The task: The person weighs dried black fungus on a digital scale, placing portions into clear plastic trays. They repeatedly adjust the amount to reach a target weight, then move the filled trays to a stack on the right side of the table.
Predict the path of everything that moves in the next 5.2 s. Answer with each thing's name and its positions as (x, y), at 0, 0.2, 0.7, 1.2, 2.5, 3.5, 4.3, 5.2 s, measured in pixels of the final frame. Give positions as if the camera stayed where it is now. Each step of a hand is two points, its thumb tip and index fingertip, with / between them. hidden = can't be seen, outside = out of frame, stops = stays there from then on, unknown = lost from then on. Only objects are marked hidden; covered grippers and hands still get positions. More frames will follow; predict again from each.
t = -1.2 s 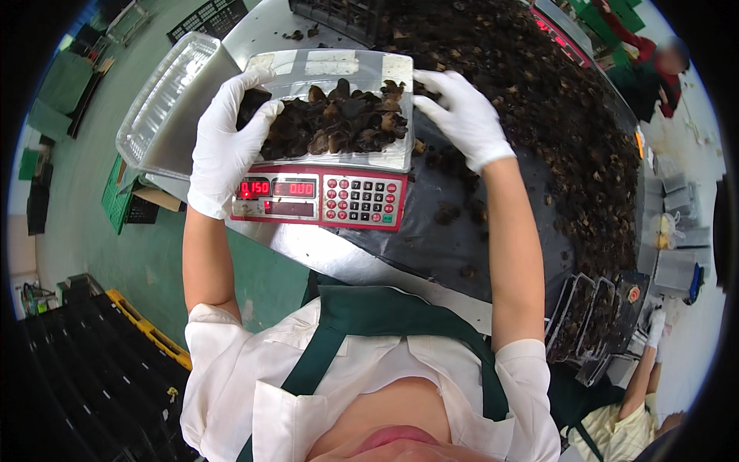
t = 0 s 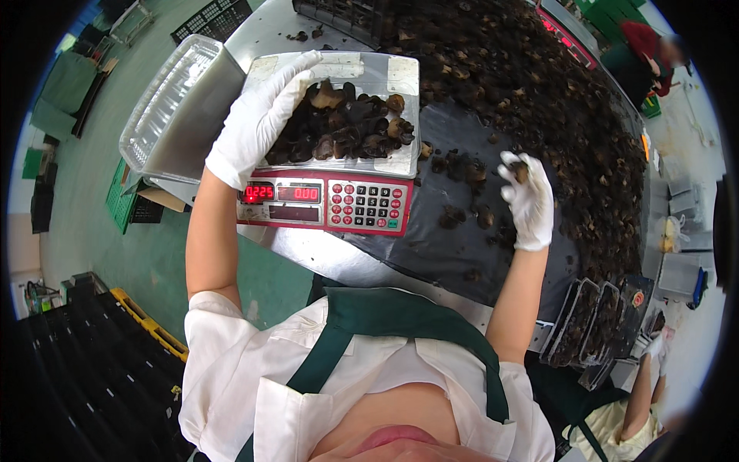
large tan fungus piece: (327, 96) (327, 96) (332, 60) (365, 95) stops
small bunch of fungus scraps: (520, 172) (525, 223) (523, 237) (518, 229) (512, 242) hidden hidden hidden
handful of black fungus: (462, 169) (462, 169) (462, 169) (462, 169) (462, 169) (462, 169) (462, 169) (494, 164)
left hand: (307, 82)/(315, 61) (315, 87)/(324, 56) (337, 80)/(343, 60) (281, 115)/(315, 110) (290, 96)/(296, 81) (226, 104)/(235, 88) (246, 139)/(244, 109) (244, 135)/(239, 99)
right hand: (534, 167)/(520, 156) (556, 203)/(535, 190) (540, 215)/(526, 208) (533, 209)/(520, 203) (526, 219)/(514, 217) (484, 367)/(492, 359) (488, 165)/(490, 151) (510, 143)/(486, 137)

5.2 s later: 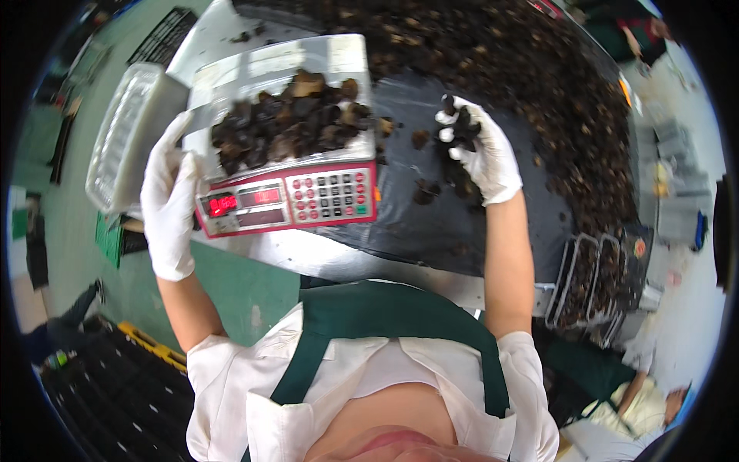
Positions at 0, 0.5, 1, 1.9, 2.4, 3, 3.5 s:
clear plastic tray of black fungus: (289, 121) (289, 121) (289, 121) (356, 137) (526, 258) (585, 286) (593, 289)
large tan fungus piece: (306, 84) (306, 84) (306, 84) (370, 102) (550, 266) (594, 306) (597, 265)
handful of black fungus: (462, 129) (380, 115) (280, 111) hidden hidden hidden hidden
left hand: (192, 153)/(182, 117) (170, 160)/(165, 129) (164, 160)/(161, 129) (249, 137)/(252, 108) (514, 210)/(524, 188) (600, 241)/(611, 235) outside
right hand: (475, 104)/(449, 101) (267, 124)/(264, 98) (401, 57)/(401, 51) (428, 121)/(437, 111) (550, 293)/(550, 295) (580, 327)/(580, 327) (589, 337)/(590, 335)

